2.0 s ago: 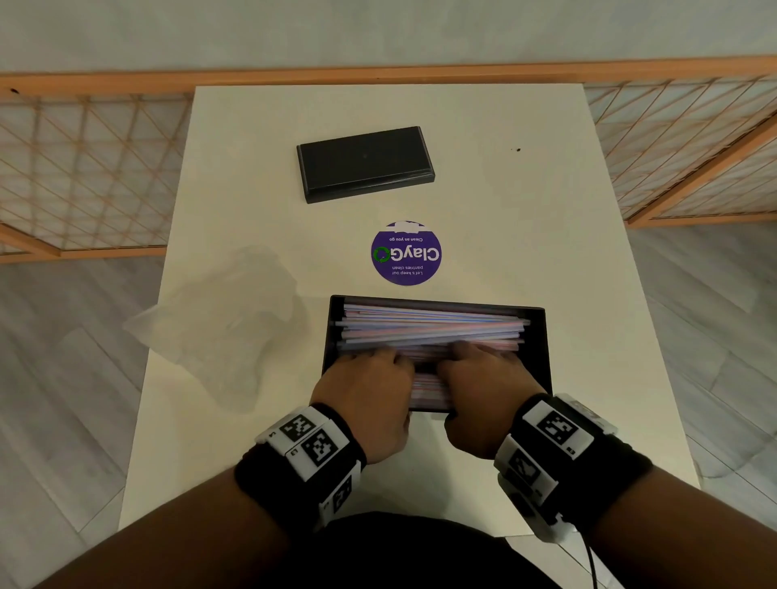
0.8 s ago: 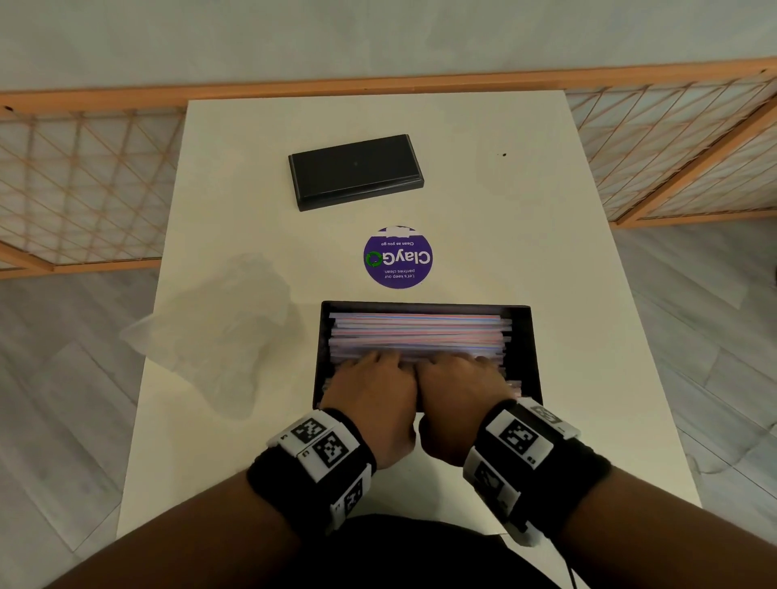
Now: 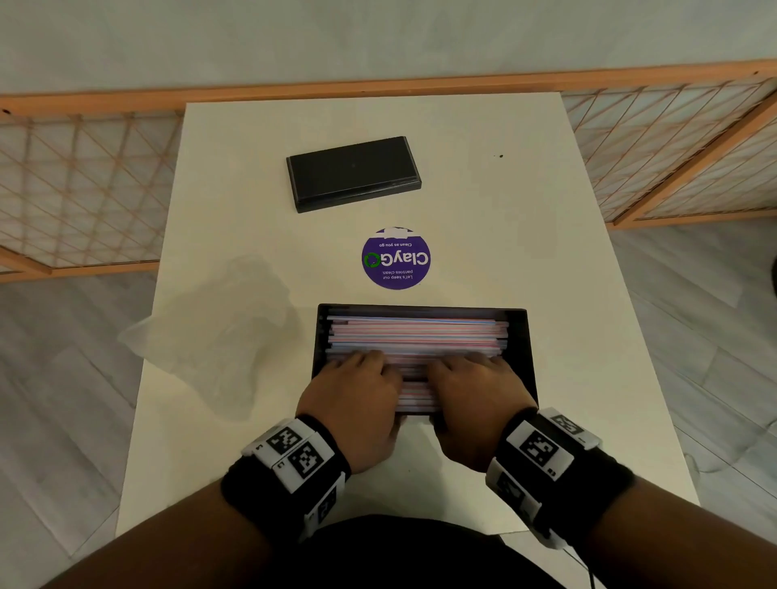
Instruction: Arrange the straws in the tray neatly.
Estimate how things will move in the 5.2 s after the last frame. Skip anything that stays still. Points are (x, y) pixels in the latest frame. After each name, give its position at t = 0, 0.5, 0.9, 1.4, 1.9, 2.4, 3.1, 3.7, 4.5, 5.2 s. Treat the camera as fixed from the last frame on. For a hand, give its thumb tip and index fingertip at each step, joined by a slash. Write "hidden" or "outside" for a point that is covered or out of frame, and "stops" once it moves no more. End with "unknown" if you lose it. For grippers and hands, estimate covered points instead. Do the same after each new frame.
bunch of striped straws: (418, 357) (416, 357) (417, 357) (418, 356) (417, 352) (418, 350) (419, 345) (415, 344) (417, 347) (412, 266)
black rectangular tray: (424, 361) (424, 361) (424, 361) (424, 361) (424, 361) (424, 361) (426, 349) (427, 344) (426, 346) (418, 269)
left hand: (407, 406)/(396, 378) (406, 405)/(395, 380) (403, 407)/(405, 383) (404, 409)/(400, 386) (392, 413)/(400, 397) (391, 409)/(391, 398) (384, 415)/(385, 299) (397, 402)/(371, 277) (349, 330)/(334, 290) (290, 211)/(351, 237)
right hand: (433, 414)/(431, 386) (434, 414)/(429, 390) (440, 411)/(431, 390) (439, 409)/(430, 383) (430, 423)/(430, 407) (435, 414)/(426, 400) (433, 399)/(421, 393) (388, 405)/(408, 348) (497, 347)/(522, 311) (519, 242)/(510, 250)

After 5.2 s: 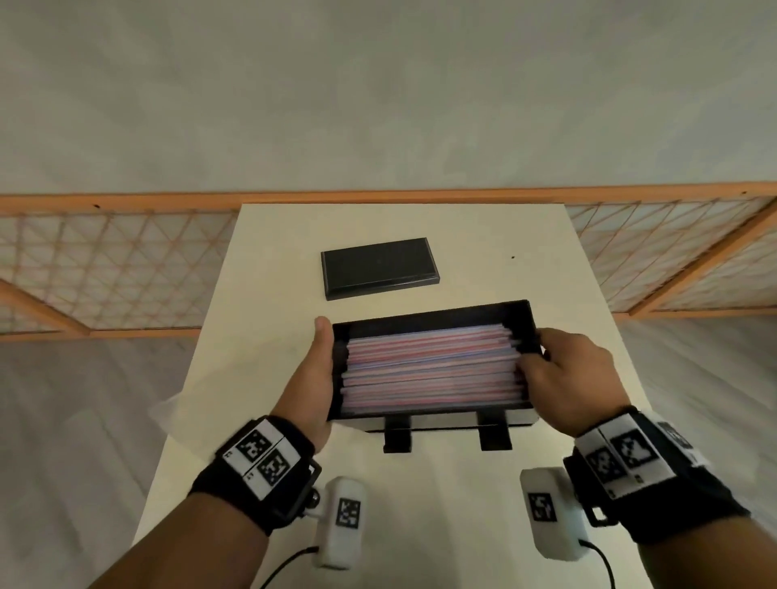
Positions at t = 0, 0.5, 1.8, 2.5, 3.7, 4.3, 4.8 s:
bunch of striped straws: (431, 369) (426, 403) stops
black rectangular tray: (436, 369) (438, 403) stops
left hand: (327, 317)/(376, 335) (338, 328)/(372, 360) (363, 324)/(383, 358) (409, 348)/(412, 390) (398, 331)/(407, 372) (406, 343)/(409, 383) (415, 351)/(414, 401)
right hand: (530, 351)/(522, 357) (521, 382)/(539, 370) (427, 376)/(426, 385) (433, 365)/(428, 375) stops

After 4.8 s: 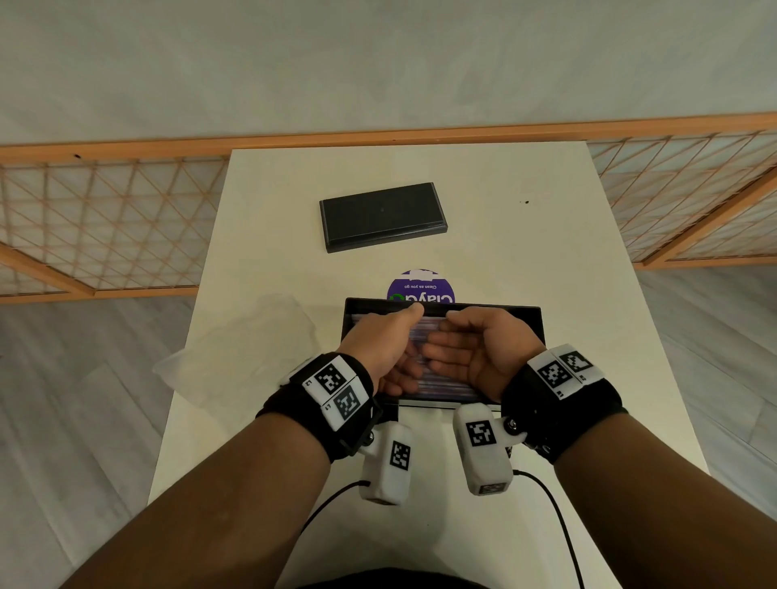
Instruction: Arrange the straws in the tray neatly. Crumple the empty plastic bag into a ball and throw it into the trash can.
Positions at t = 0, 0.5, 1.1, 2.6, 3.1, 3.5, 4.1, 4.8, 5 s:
bunch of striped straws: (429, 357) (429, 358) (429, 357) (425, 356) (426, 354) (455, 366) stops
clear plastic bag: (237, 352) (237, 352) (237, 352) (237, 352) (237, 352) (217, 367) (267, 244) (544, 199) (522, 277)
left hand: (422, 302)/(421, 354) (424, 305)/(421, 354) (419, 297)/(419, 338) (322, 263)/(345, 308) (341, 278)/(339, 308) (318, 397)/(297, 334) (308, 254)/(291, 277) (478, 340)/(513, 229) (485, 342)/(462, 247)
right hand: (445, 318)/(437, 328) (446, 315)/(437, 320) (447, 317)/(440, 326) (447, 327)/(450, 345) (450, 318)/(448, 330) (447, 307)/(447, 319) (416, 314)/(415, 252) (460, 267)/(477, 287) (451, 308)/(463, 307)

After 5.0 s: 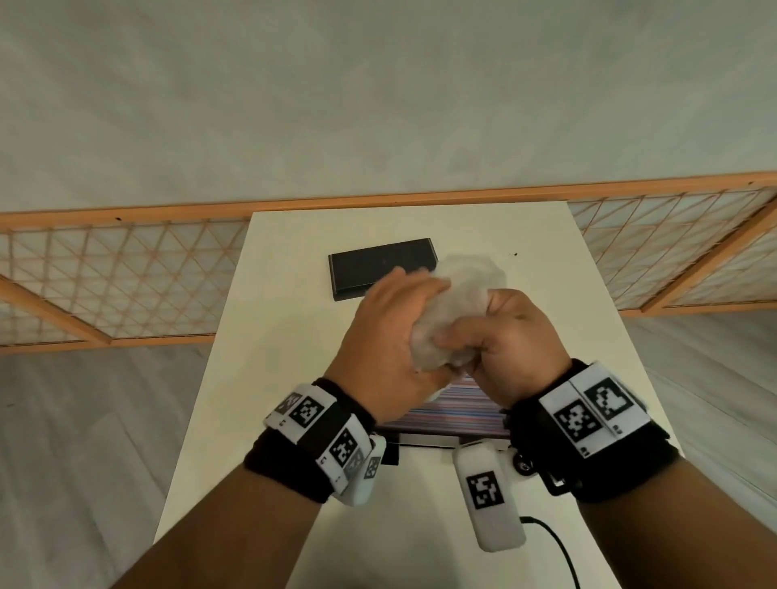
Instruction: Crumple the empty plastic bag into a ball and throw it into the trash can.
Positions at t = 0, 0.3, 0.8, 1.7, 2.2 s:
clear plastic bag: (454, 306) (426, 332) (423, 368) (223, 385) (269, 473)
left hand: (469, 374)/(447, 293) (439, 356)/(412, 360) (450, 381)/(430, 338) (344, 394)/(326, 307) (326, 431)/(332, 433)
right hand: (436, 342)/(444, 341) (447, 311)/(478, 266) (409, 332)/(405, 368) (291, 373)/(306, 399) (387, 512)/(406, 528)

